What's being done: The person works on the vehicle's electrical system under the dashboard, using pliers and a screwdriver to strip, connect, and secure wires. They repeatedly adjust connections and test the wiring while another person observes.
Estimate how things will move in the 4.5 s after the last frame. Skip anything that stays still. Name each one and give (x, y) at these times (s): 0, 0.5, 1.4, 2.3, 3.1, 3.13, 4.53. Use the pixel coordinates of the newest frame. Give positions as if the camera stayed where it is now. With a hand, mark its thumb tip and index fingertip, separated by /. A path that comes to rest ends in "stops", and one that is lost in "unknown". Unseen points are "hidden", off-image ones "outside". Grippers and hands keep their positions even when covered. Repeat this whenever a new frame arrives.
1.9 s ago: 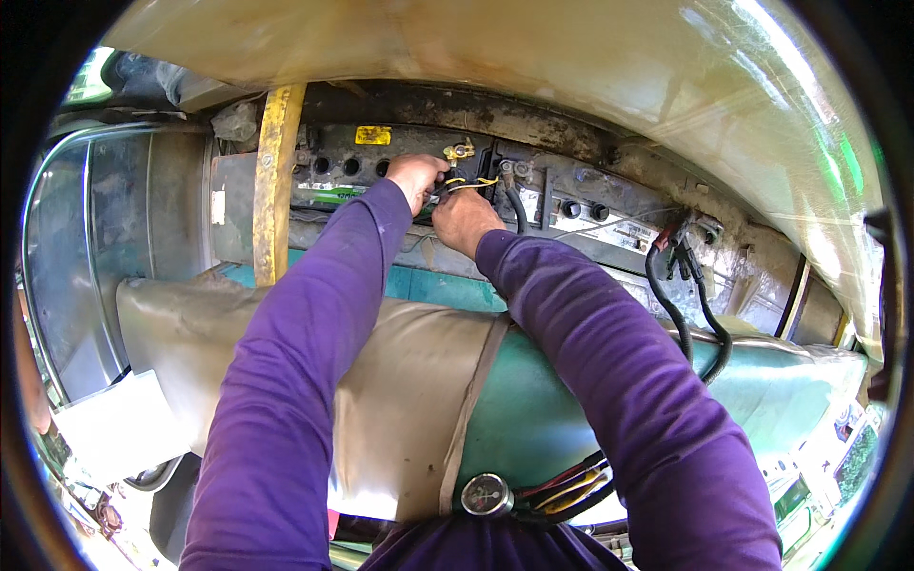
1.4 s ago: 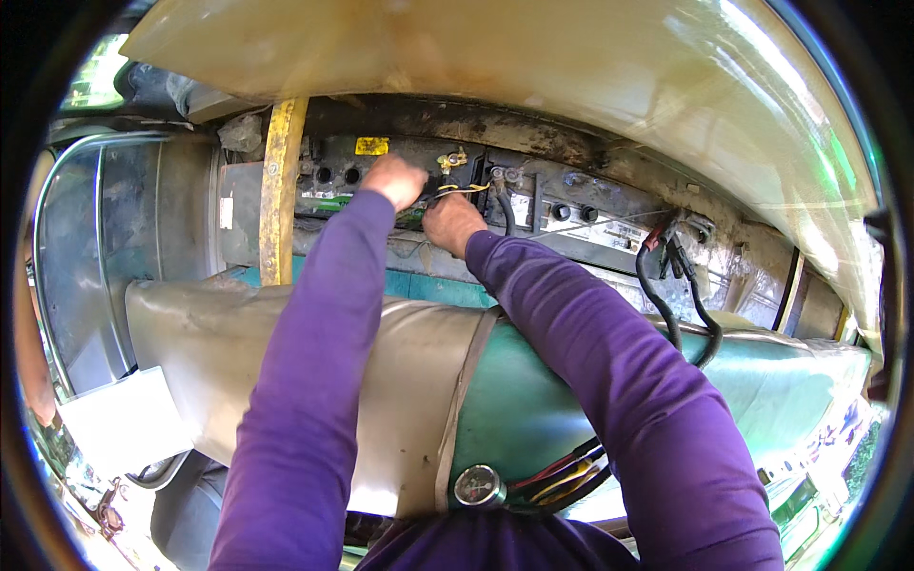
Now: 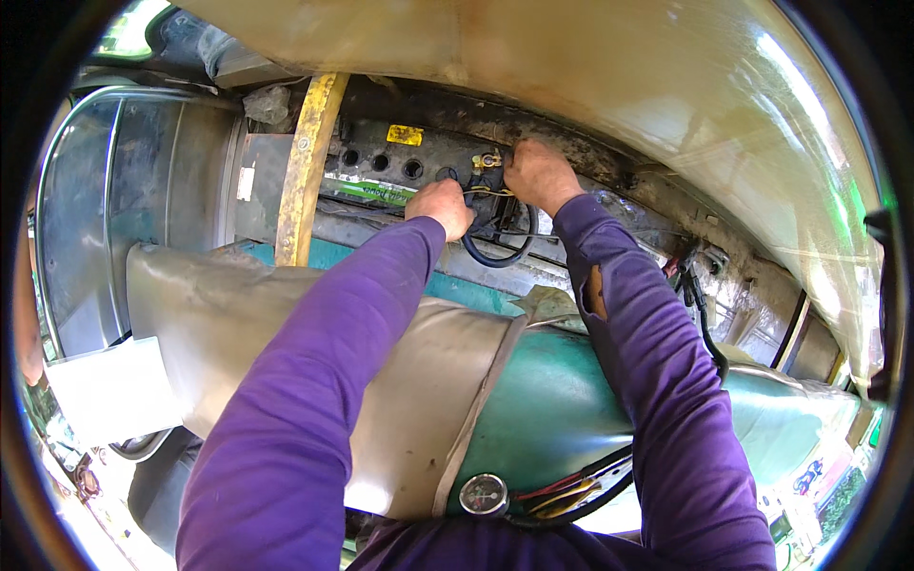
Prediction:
thick black battery cable: (494, 263) (495, 261) (494, 262) (470, 250) (478, 260) (478, 259) (470, 246)
left hand: (470, 215)/(450, 205) (473, 215)/(452, 205) (474, 215)/(453, 207) (470, 214)/(451, 193) (466, 214)/(444, 208) (465, 215)/(444, 208) (467, 205)/(414, 185)
right hand: (510, 170)/(514, 169) (490, 165)/(478, 150) (477, 164)/(477, 158) (465, 164)/(471, 159) (509, 209)/(515, 194) (538, 228)/(545, 208) (571, 482)/(575, 484)

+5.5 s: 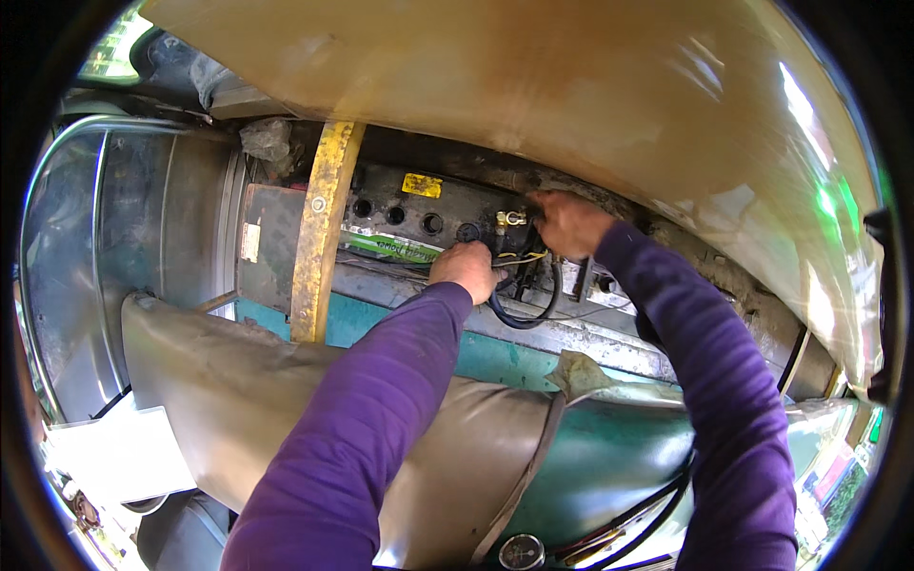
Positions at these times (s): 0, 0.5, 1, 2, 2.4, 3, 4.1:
thick black battery cable: (521, 324) (523, 324) (518, 324) (513, 321) (496, 318) (497, 326) (507, 334)
left hand: (502, 275)/(477, 267) (503, 274)/(479, 266) (499, 277)/(477, 267) (497, 274)/(470, 265) (492, 267)/(457, 278) (489, 230)/(468, 238) (488, 266)/(459, 266)
right hand: (538, 224)/(535, 216) (525, 209)/(512, 202) (519, 208)/(521, 206) (613, 326)/(598, 296) (651, 314)/(649, 287) (641, 324)/(638, 298) (645, 323)/(642, 298)

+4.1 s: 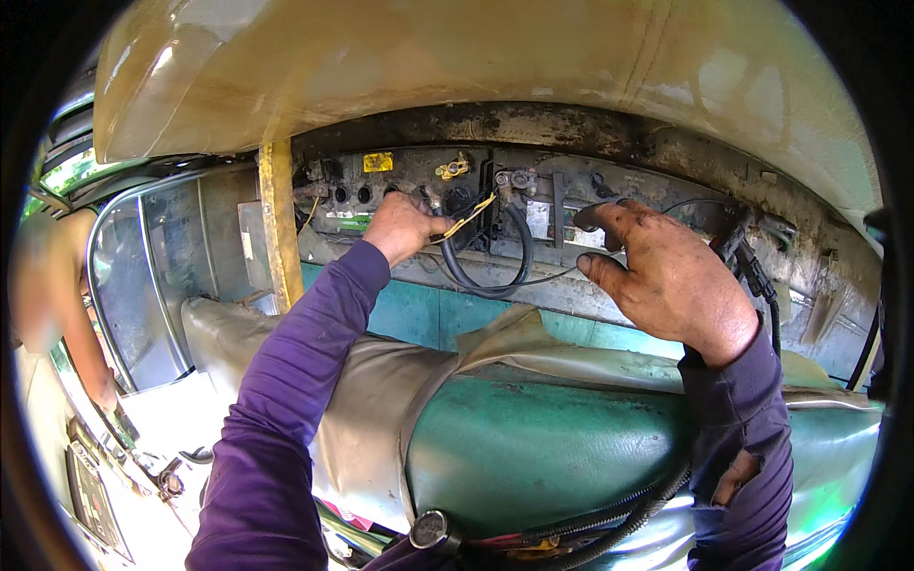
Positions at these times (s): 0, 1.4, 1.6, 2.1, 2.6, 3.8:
left hand: (453, 223)/(426, 229) (429, 238)/(406, 213) (423, 243)/(379, 193) (416, 240)/(403, 252) (402, 206)/(419, 224) (462, 219)/(473, 225)
right hand: (593, 262)/(599, 229) (591, 255)/(601, 223) (590, 253)/(599, 219) (575, 252)/(584, 206) (575, 251)/(585, 203) (605, 256)/(615, 223)

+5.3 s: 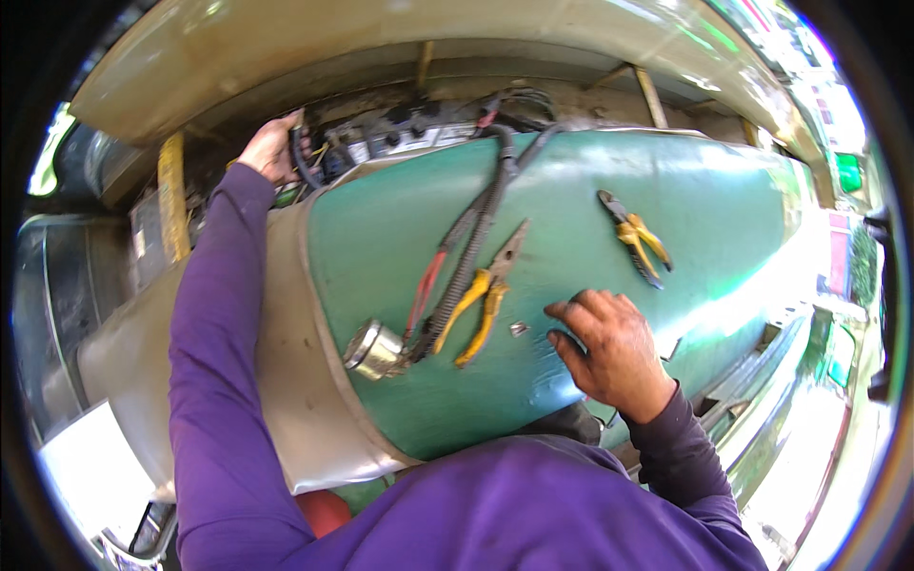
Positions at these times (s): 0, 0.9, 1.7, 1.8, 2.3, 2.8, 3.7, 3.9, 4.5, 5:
thick black battery cable: (306, 174) (349, 184) (334, 194) (332, 192) (328, 185) (339, 185) (335, 191) (332, 189) (329, 176) (337, 183)
yellow-handled long-nose pliers: (488, 285) (550, 282) (372, 101) (365, 114) (351, 115) (354, 118) (398, 108) (377, 112) (349, 118) (370, 125)
left hand: (298, 109)/(304, 130) (319, 127)/(329, 125) (322, 139)/(316, 149) (323, 136)/(314, 149) (321, 124)/(310, 146) (325, 127)/(323, 149) (343, 127)/(335, 145) (341, 130)/(332, 148) stops
right hand: (570, 336)/(569, 314) (553, 337)/(558, 291) (387, 117)/(390, 104) (386, 125)/(377, 113) (377, 124)/(353, 112) (374, 133)/(360, 122) (424, 120)/(404, 102) (406, 126)/(379, 110) (375, 127)/(342, 119) (374, 144)/(377, 140)

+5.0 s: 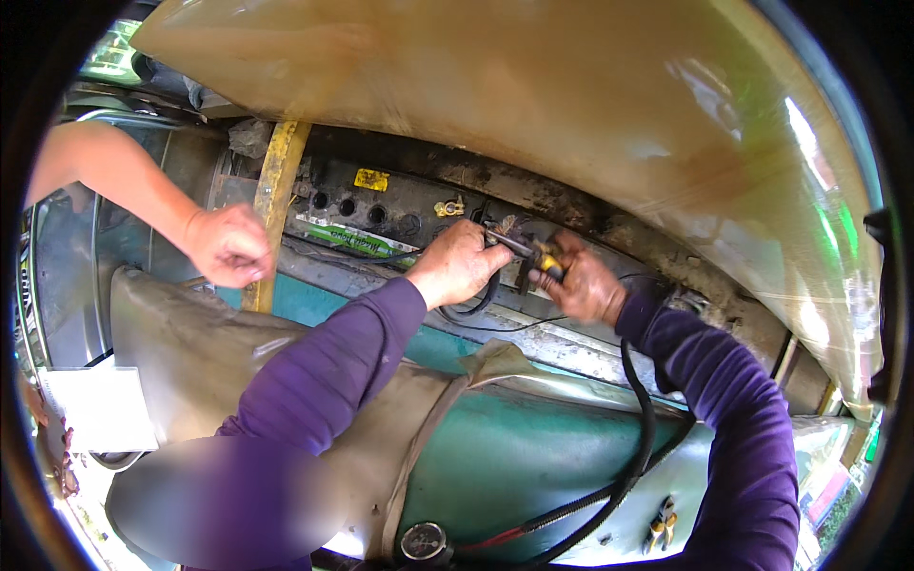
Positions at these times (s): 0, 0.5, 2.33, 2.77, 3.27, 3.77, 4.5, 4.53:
yellow-handled long-nose pliers: (541, 257) (549, 307) (555, 282) (604, 285) (544, 232) (532, 230) (565, 299) (581, 306)
right hand: (534, 283)/(538, 267) (506, 299)/(515, 327) (546, 329)/(554, 341) (623, 349)/(615, 317) (559, 263)/(538, 223) (542, 250)/(520, 225) (560, 336)/(554, 344) (579, 356)/(570, 349)

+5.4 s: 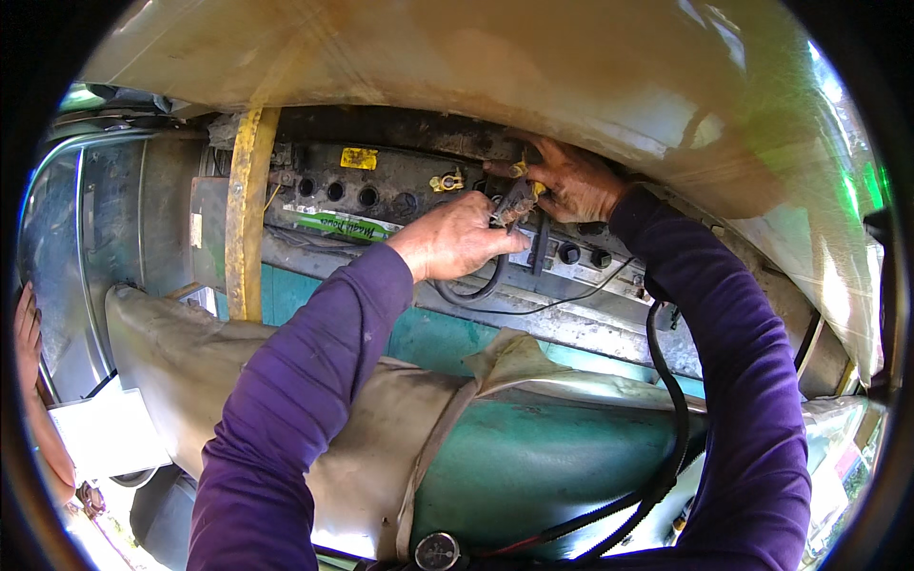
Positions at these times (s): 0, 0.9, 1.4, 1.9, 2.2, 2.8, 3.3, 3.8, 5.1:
yellow-handled long-nose pliers: (526, 186) (539, 277) (589, 225) (549, 201) (549, 200) (563, 223) (552, 259) (604, 247) (577, 248)
left hand: (522, 245)/(499, 235) (532, 227)/(515, 220) (541, 222)/(505, 223) (533, 248)/(504, 235) (524, 253)/(496, 240) (526, 229)/(499, 232) (527, 237)/(518, 227) (531, 219)/(517, 210) (526, 227)/(503, 228)
right hand: (547, 197)/(492, 171) (500, 243)/(499, 297) (601, 277)/(592, 224) (565, 230)/(534, 194) (565, 227)/(535, 190) (583, 254)/(558, 225) (509, 223)/(496, 273) (616, 296)/(609, 253) (580, 292)/(582, 280)

